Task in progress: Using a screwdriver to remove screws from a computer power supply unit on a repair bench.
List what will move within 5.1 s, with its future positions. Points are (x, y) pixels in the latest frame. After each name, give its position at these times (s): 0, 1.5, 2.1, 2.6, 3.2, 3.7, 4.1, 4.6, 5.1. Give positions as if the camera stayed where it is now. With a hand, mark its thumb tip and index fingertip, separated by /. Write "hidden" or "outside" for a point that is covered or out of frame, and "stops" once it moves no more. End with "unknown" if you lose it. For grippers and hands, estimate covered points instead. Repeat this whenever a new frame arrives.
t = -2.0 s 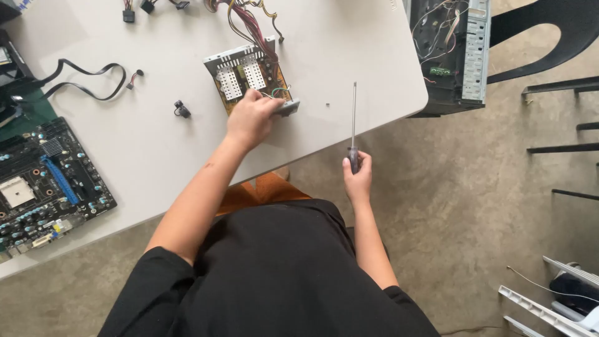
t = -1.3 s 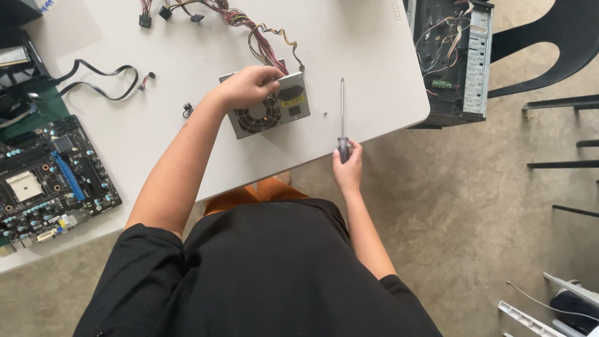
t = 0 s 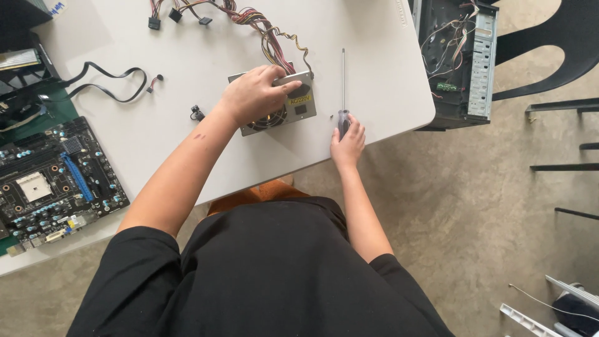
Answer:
gray power supply unit with colored cables: (275, 103) (268, 73) stops
screwdriver with clear purple handle: (343, 107) (459, 107) (450, 88) (429, 93) (413, 90) (406, 75) (394, 77) stops
small metal screw: (331, 116) hidden hidden hidden hidden hidden hidden (286, 96) (278, 98)
left hand: (283, 93)/(297, 85) (332, 124)/(332, 112) (335, 122)/(338, 120) (323, 135)/(318, 134) (272, 132)/(275, 148) (283, 105)/(285, 103) (278, 106)/(276, 105) (272, 101)/(273, 102) (271, 104)/(272, 104)
right hand: (336, 130)/(349, 115) (518, 97)/(502, 93) (507, 73)/(492, 74) (483, 78)/(468, 78) (480, 68)/(461, 63) (481, 43)/(461, 37) (464, 44)/(443, 36) (475, 50)/(453, 40) (473, 56)/(454, 39)

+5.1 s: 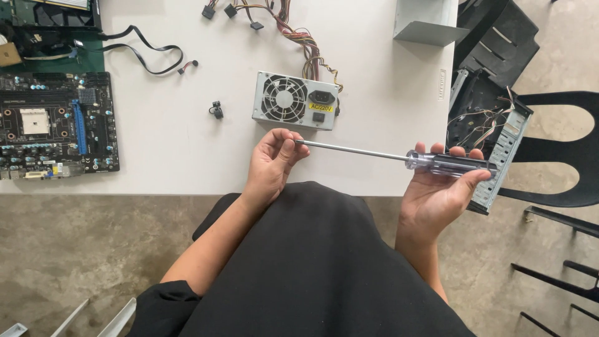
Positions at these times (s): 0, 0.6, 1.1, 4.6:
gray power supply unit with colored cables: (296, 101) (296, 101) (296, 103) (301, 118)
screwdriver with clear purple handle: (411, 159) (439, 147) (390, 101) (323, 72)
left hand: (288, 140)/(290, 139) (306, 134)/(298, 108) (304, 123)/(316, 112) (347, 73)/(338, 20)
right hand: (487, 176)/(476, 152) (487, 162)/(509, 149) (406, 103)/(446, 81) (334, 18)/(360, 35)

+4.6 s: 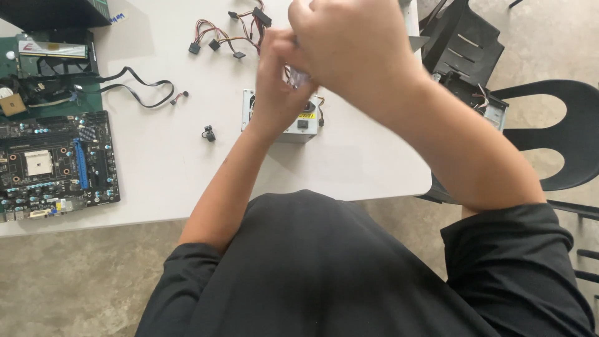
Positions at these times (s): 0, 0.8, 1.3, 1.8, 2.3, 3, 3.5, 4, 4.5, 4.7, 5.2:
screwdriver with clear purple handle: (298, 75) (301, 59) (302, 63) (303, 68) (311, 90) hidden hidden (304, 77) (323, 52) (325, 54) (331, 64)
left hand: (319, 74)/(304, 30) (322, 58)/(301, 39) (309, 115)/(298, 72) (305, 136)/(293, 97) (303, 143)/(293, 104) (304, 148)/(285, 112) (304, 137)/(292, 97) stops
right hand: (300, 28)/(323, 39) (348, 18)/(329, 34) unknown

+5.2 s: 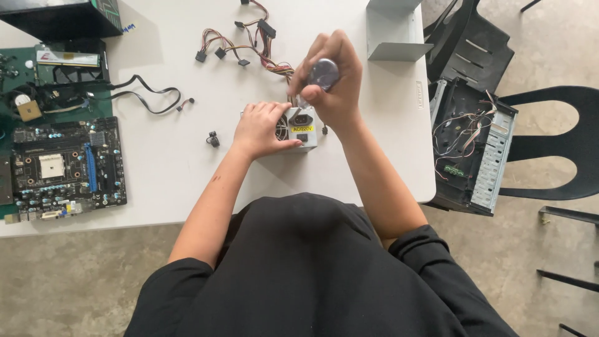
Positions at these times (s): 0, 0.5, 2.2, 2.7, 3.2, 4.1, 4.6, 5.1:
screwdriver with clear purple handle: (318, 80) (290, 90) (289, 92) (297, 86) (290, 80) (288, 90) (275, 83) (271, 88)
left hand: (301, 146)/(290, 107) (302, 145)/(286, 110) (292, 107)/(299, 66) (295, 92)/(306, 88) (293, 83)/(304, 63) (296, 100)/(283, 75) (281, 98)/(279, 75) (283, 110)/(267, 58)
right hand: (311, 99)/(314, 69) (281, 111)/(287, 79) unknown

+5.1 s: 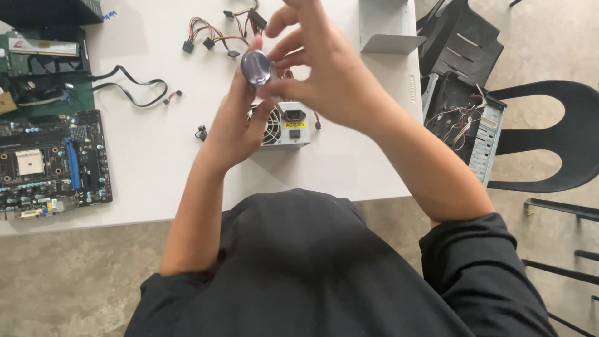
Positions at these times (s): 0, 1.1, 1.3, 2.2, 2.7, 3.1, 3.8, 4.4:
screwdriver with clear purple handle: (260, 76) (374, 120) (340, 123) (358, 125) (346, 124) (321, 109) (306, 112) (300, 112)
left hand: (273, 100)/(256, 43) (280, 119)/(278, 116) (277, 117)/(279, 113) (277, 114)/(280, 110) (277, 115)/(287, 96) (278, 117)/(292, 108) (276, 117)/(288, 110) (275, 121)/(288, 113)
right hand: (262, 91)/(273, 9) (368, 113)/(375, 91) (335, 132)/(336, 110) (347, 132)/(353, 112) (370, 132)/(397, 104) (322, 113)/(345, 80) (304, 116)/(318, 90) (293, 118)/(300, 96)

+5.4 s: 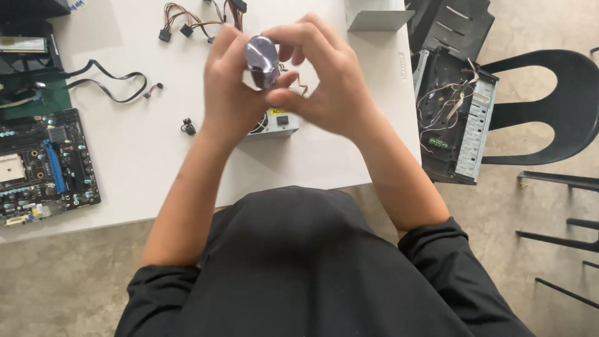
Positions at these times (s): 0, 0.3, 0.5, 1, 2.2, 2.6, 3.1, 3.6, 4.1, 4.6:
gray power supply unit with colored cables: (267, 120) (267, 120) (267, 120) (267, 120) (257, 112) (260, 113) (260, 110) (265, 115) (266, 131) (276, 153)
screwdriver with clear purple handle: (265, 67) (283, 51) (269, 58) (281, 56) (326, 59) (356, 73) (387, 89) (307, 110) (304, 123) (311, 138)
left hand: (296, 72)/(271, 55) (284, 79)/(276, 18) (285, 73)/(266, 28) (288, 78)/(277, 39) (259, 111)/(257, 91) (279, 113)/(273, 93) (249, 105)/(254, 97) (278, 116)/(264, 95) (269, 129)/(266, 110) (275, 146)/(272, 131)
right hand: (270, 103)/(267, 38) (275, 59)/outside (277, 73)/(265, 23) (304, 51)/(285, 15) (329, 62)/(355, 14) (381, 69)/(410, 25) (436, 81)/(442, 59) (290, 117)/(298, 94) (286, 127)/(285, 104) (296, 144)/(289, 122)

